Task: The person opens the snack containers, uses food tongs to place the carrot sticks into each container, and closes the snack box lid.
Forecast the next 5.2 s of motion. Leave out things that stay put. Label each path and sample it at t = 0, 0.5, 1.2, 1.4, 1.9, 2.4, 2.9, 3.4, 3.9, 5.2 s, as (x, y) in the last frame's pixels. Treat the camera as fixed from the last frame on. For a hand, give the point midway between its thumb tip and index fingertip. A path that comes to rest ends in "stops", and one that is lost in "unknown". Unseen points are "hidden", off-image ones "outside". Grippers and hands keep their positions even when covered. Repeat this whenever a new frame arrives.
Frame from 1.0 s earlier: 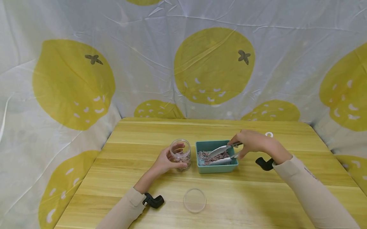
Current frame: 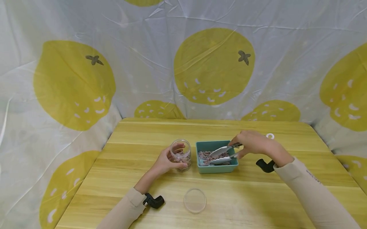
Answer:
metal tongs with white tips: (236, 150) (237, 150) (237, 146) (237, 143) (235, 136) (229, 131) (212, 133) (207, 136) (207, 136) (234, 142)
small bunch of purplish snack sticks: hidden (214, 157) (212, 151) (210, 150) (206, 142) (198, 136) (183, 139) (178, 145) (179, 146) hidden
right hand: (230, 153) (229, 154) (229, 148) (228, 146) (225, 139) (219, 134) (204, 136) (198, 140) (198, 140) (225, 144)

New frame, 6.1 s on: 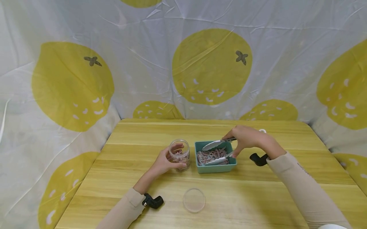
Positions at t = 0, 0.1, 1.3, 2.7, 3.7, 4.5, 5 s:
metal tongs with white tips: (232, 146) (232, 146) (231, 150) (229, 137) (208, 135) (212, 139) (220, 139)
small bunch of purplish snack sticks: hidden hidden (207, 158) (200, 141) (179, 144) hidden hidden
right hand: (224, 149) (224, 149) (221, 154) (220, 141) (199, 139) (203, 141) (211, 137)

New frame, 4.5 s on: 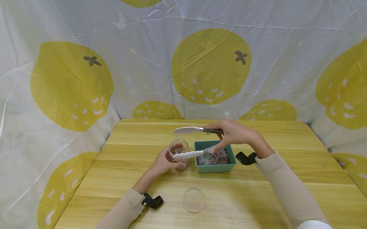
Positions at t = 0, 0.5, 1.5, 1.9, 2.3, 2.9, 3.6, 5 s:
metal tongs with white tips: (212, 139) (220, 138) (250, 144) (262, 150) (269, 157) (270, 162) stops
right hand: (203, 140) (210, 136) (241, 141) (254, 144) (264, 150) (266, 155) (267, 158) (252, 154)

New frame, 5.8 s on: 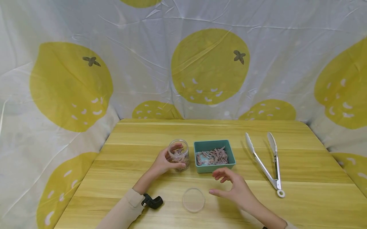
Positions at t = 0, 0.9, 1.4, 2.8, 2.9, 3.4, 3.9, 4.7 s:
clear round plastic lid: (193, 200) (193, 200) (193, 200) (190, 178) (189, 174) (182, 153) (179, 148) (178, 148)
right hand: (207, 183) (191, 198) (189, 201) (185, 181) (184, 176) (177, 154) (175, 148) (173, 148)

